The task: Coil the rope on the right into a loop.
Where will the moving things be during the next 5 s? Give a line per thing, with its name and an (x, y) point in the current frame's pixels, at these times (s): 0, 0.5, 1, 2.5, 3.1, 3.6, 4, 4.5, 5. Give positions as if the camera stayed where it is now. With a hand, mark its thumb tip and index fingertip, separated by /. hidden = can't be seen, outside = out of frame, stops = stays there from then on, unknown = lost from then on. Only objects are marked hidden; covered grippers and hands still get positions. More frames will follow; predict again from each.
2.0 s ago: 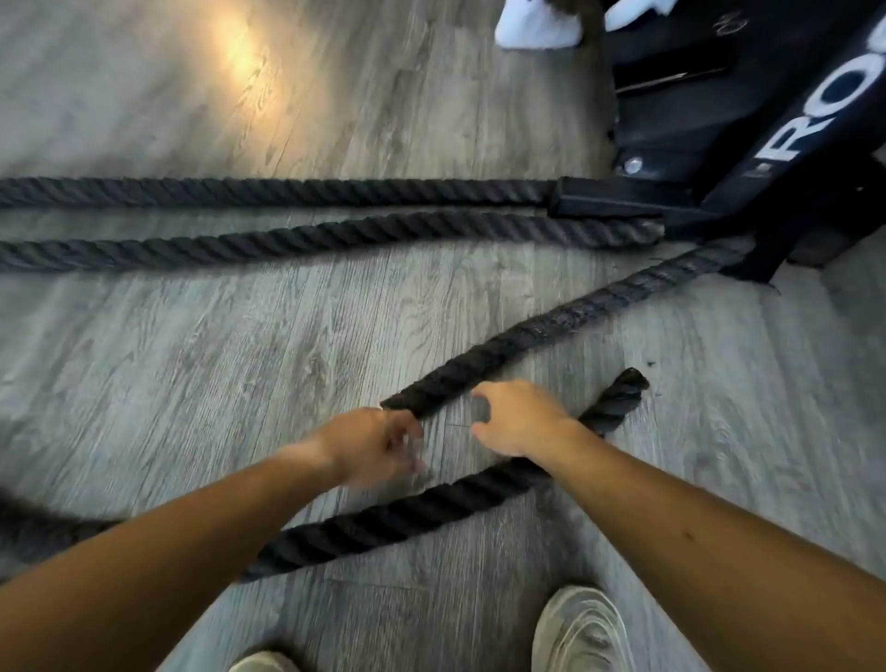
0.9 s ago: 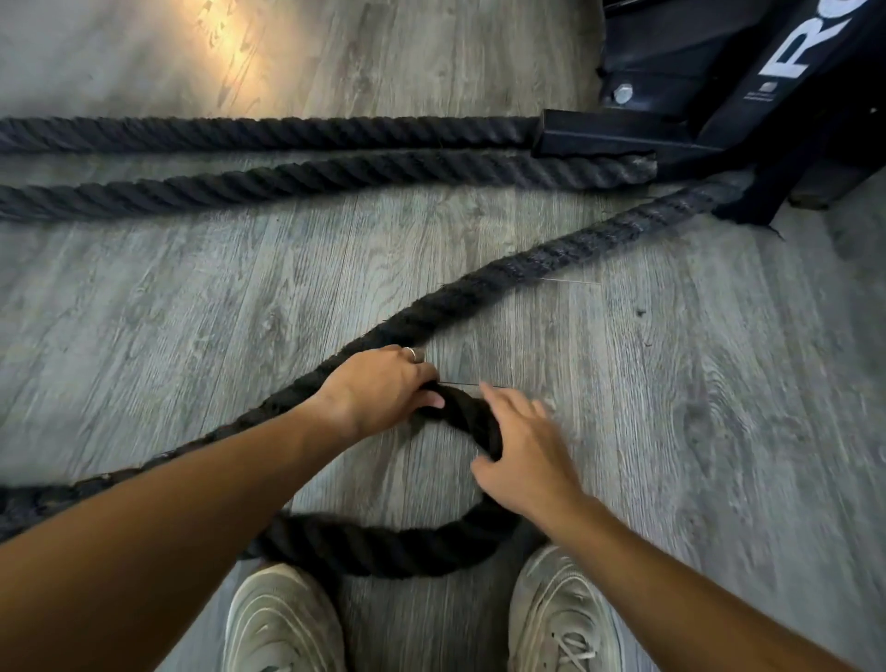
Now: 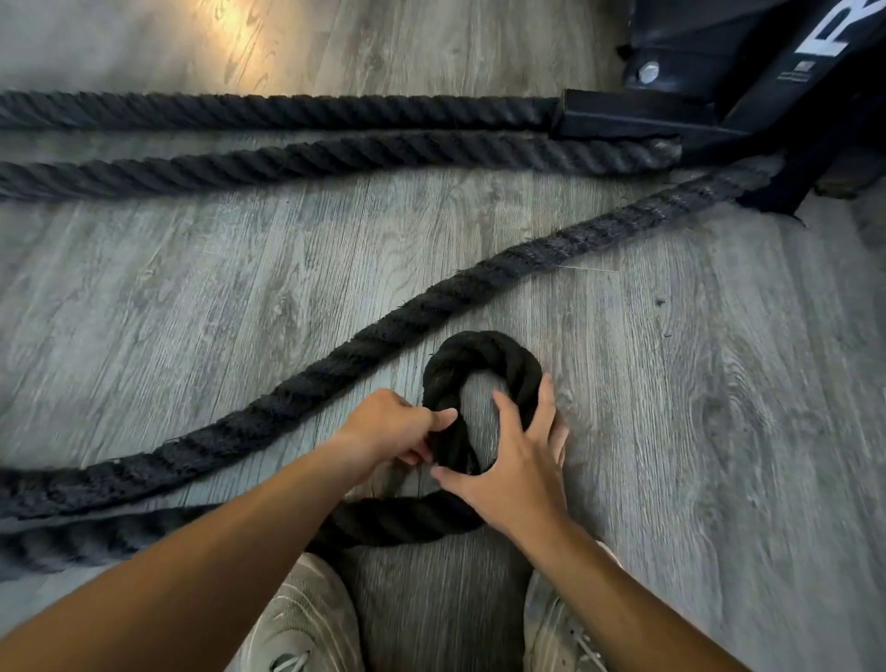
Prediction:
thick black battle rope: (450, 443) (469, 428) (451, 436) (473, 469) (461, 490) (455, 478) (450, 450) (449, 446) (461, 441)
left hand: (458, 415)/(432, 445) (443, 365)/(430, 335) (433, 399)/(383, 402) (452, 392)/(415, 357) (456, 390)/(459, 321) (451, 376)/(430, 321) (428, 432)/(376, 419) (436, 391)/(416, 346) (435, 466)/(376, 429)
right hand: (431, 474)/(491, 391) (489, 455)/(490, 413) (466, 407)/(556, 387) (506, 412)/(485, 322) (493, 420)/(527, 346) (481, 434)/(574, 377) (493, 393)/(478, 299) (489, 433)/(570, 365) (505, 383)/(471, 295)

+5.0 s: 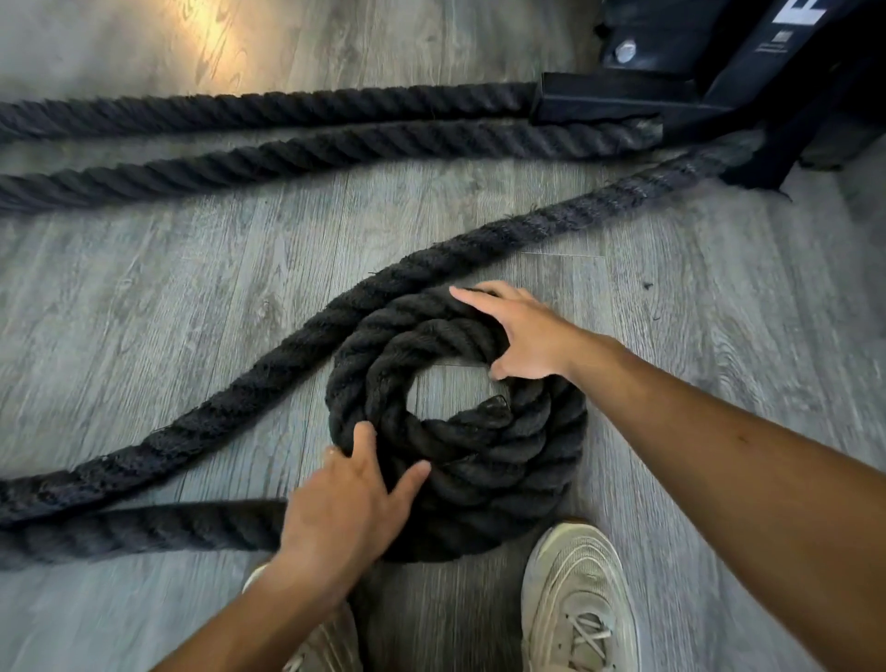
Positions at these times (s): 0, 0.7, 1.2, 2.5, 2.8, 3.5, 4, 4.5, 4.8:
thick black battle rope: (450, 435) (439, 441) (451, 452) (443, 441) (442, 443) (438, 450) (451, 451) (444, 415) (446, 413)
left hand: (424, 462)/(365, 427) (400, 416)/(351, 387) (377, 351)/(362, 312) (340, 409)/(306, 379) (357, 423)/(310, 386) (359, 434)/(305, 385) (336, 332)/(326, 314) (355, 436)/(322, 436) (330, 331)/(297, 318)
right hand: (493, 374)/(455, 287) (502, 357)/(539, 307) (528, 401)/(588, 376) (530, 312)/(539, 289) (529, 308)/(546, 288) (531, 292)/(541, 270) (570, 406)/(601, 383) (530, 288)/(540, 268) (580, 373)/(605, 356)

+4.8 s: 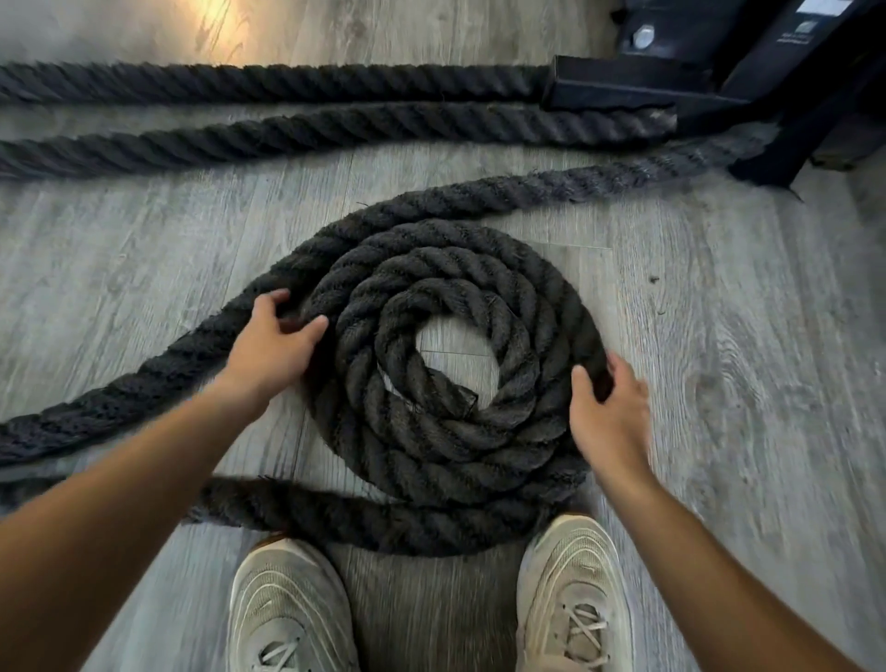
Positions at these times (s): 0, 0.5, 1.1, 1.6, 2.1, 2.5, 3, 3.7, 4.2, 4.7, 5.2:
thick black battle rope: (446, 402) (445, 383) (440, 388) (435, 395) (436, 395) (443, 395) (447, 394) (434, 392) (433, 382) (434, 395) (427, 386)
left hand: (330, 315)/(297, 301) (336, 400)/(310, 390) (312, 315)/(287, 297) (336, 426)/(298, 404) (306, 310)/(293, 297) (345, 419)/(302, 412) (313, 306)/(293, 287) (301, 358)/(258, 326) (304, 376)/(260, 329) (283, 319)/(257, 298) (292, 382)/(272, 362)
right hand: (583, 366)/(608, 349) (553, 292)/(567, 275) (575, 390)/(608, 372) (541, 267)/(555, 257) (562, 394)/(597, 363) (552, 274)/(572, 266) (583, 385)/(612, 369) (586, 330)/(608, 308) (582, 303)/(599, 270) (583, 366)/(616, 341) (567, 285)/(588, 273)

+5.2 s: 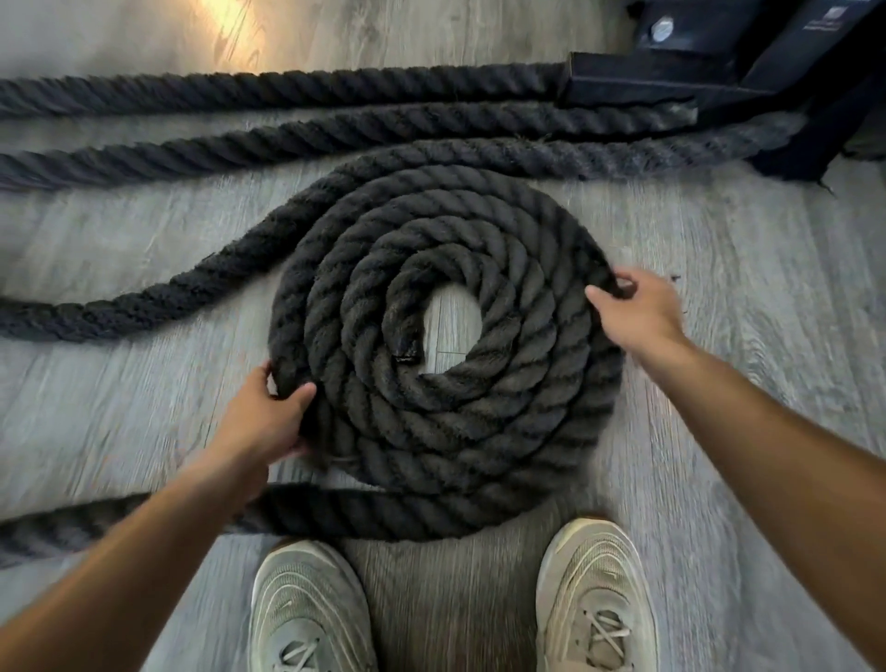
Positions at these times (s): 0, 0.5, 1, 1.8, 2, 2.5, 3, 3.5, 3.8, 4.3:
thick black battle rope: (446, 387) (448, 391) (455, 365) (449, 342) (444, 351) (441, 350) (437, 349) (440, 348) (449, 360) (454, 357)
left hand: (312, 382)/(292, 362) (291, 314)/(265, 294) (354, 429)/(318, 398) (304, 368)/(262, 324) (324, 427)/(276, 394) (272, 322)/(242, 293) (303, 400)/(275, 382) (276, 330)/(250, 303) (333, 427)/(310, 404) (291, 322)/(262, 293)
right hand: (588, 283)/(609, 271) (584, 392)/(624, 365) (599, 265)/(625, 282) (594, 297)/(617, 295) (577, 258)/(598, 261) (593, 380)/(623, 371) (598, 281)/(613, 280) (595, 371)/(634, 344) (605, 273)/(618, 276) (608, 387)/(649, 369)

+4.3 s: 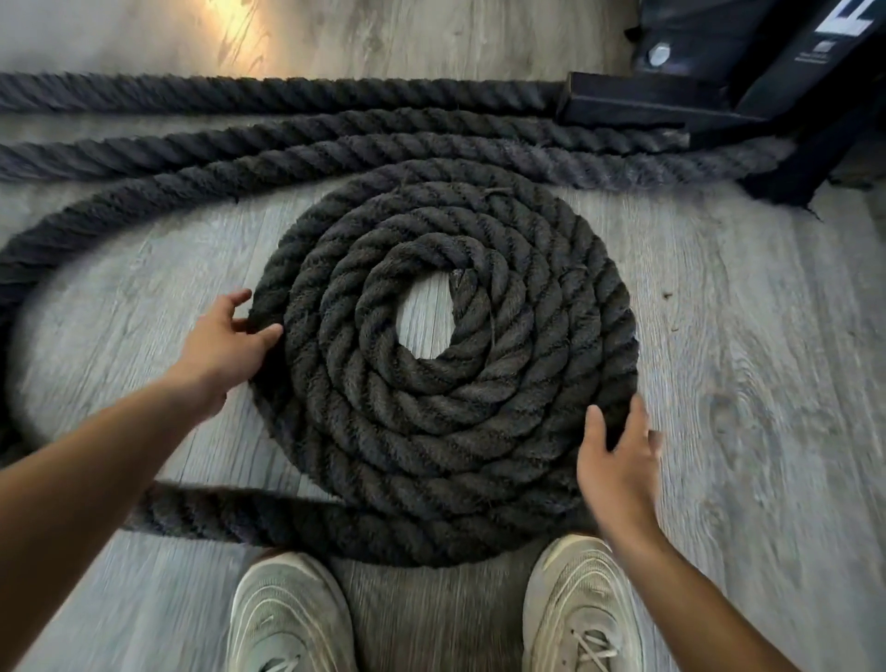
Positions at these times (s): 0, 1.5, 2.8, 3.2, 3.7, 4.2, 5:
thick black battle rope: (446, 370) (435, 374) (440, 374) (476, 377) (525, 400) (571, 403) (616, 406)
left hand: (282, 330)/(254, 300) (329, 432)/(287, 370) (242, 364)/(224, 313) (309, 419)/(273, 363) (325, 338)/(284, 308) (385, 387)/(358, 324) (443, 330)/(425, 272)
right hand: (598, 404)/(639, 387) (606, 279)/(622, 280) (637, 389)/(673, 371) (690, 336)/(720, 313) (630, 433)/(686, 406) (707, 398)/(746, 364) (691, 429)/(746, 410)

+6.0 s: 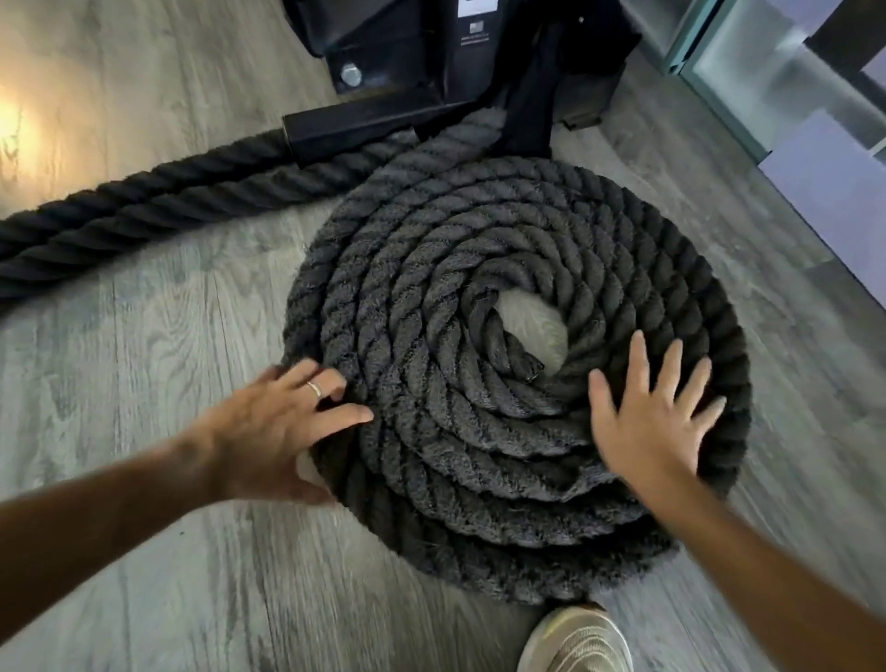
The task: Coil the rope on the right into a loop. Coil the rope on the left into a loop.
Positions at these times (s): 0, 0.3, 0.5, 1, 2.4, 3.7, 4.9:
thick black battle rope: (512, 377) (541, 362) (579, 335) (617, 316) (568, 307) stops
thick black battle rope: (208, 202) (208, 202) (208, 202) (208, 202) (142, 223) outside (308, 553)
left hand: (353, 491)/(381, 401) (377, 503)/(430, 373) (458, 519)/(492, 378) (467, 462)/(519, 343) (202, 232)/(152, 184) (220, 539)/(211, 477) (297, 442)/(286, 380)
right hand: (596, 381)/(638, 345) (599, 396)/(638, 351) (653, 353)/(674, 307) (656, 371)/(692, 334) (304, 224)/(282, 199) (355, 478)/(264, 470) (307, 590)/(311, 539)

